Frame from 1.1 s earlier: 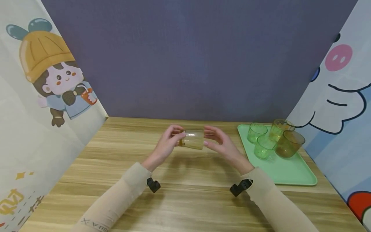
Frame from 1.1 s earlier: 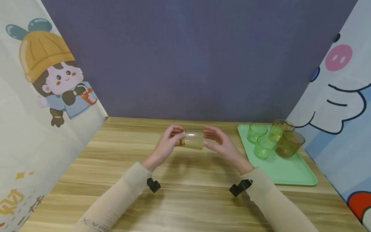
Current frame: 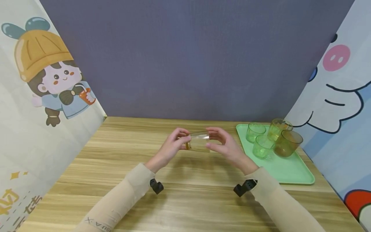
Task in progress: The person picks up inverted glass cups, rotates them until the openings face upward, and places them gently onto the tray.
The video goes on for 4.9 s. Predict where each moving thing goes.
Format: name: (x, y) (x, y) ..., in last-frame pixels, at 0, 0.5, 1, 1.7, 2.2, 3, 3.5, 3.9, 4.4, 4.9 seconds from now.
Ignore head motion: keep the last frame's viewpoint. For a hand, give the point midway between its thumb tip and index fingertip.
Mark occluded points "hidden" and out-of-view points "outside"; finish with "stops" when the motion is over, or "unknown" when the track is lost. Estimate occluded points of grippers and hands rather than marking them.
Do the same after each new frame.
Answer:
pale amber glass tumbler: (198, 142) (204, 144) (212, 149) (228, 154) (242, 157) (268, 132) (280, 129) (284, 129) (286, 131) (286, 133)
left hand: (191, 136) (198, 141) (205, 148) (213, 153) (220, 156) (241, 143) (252, 148) (260, 152) (268, 157) (267, 158)
right hand: (208, 137) (213, 139) (219, 143) (233, 148) (246, 152) (268, 127) (278, 123) (282, 124) (284, 126) (284, 128)

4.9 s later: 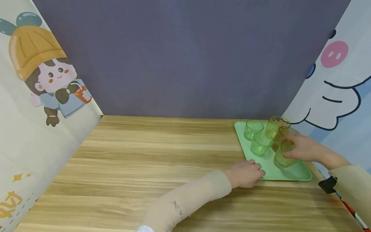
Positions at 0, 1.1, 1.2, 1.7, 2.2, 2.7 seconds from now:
pale amber glass tumbler: (286, 155) (286, 160) (286, 160) (286, 160) (285, 162) hidden
left hand: (262, 180) (261, 180) (261, 180) (260, 182) (257, 175) (237, 162)
right hand: (285, 149) (284, 154) (284, 154) (285, 153) (273, 151) (253, 146)

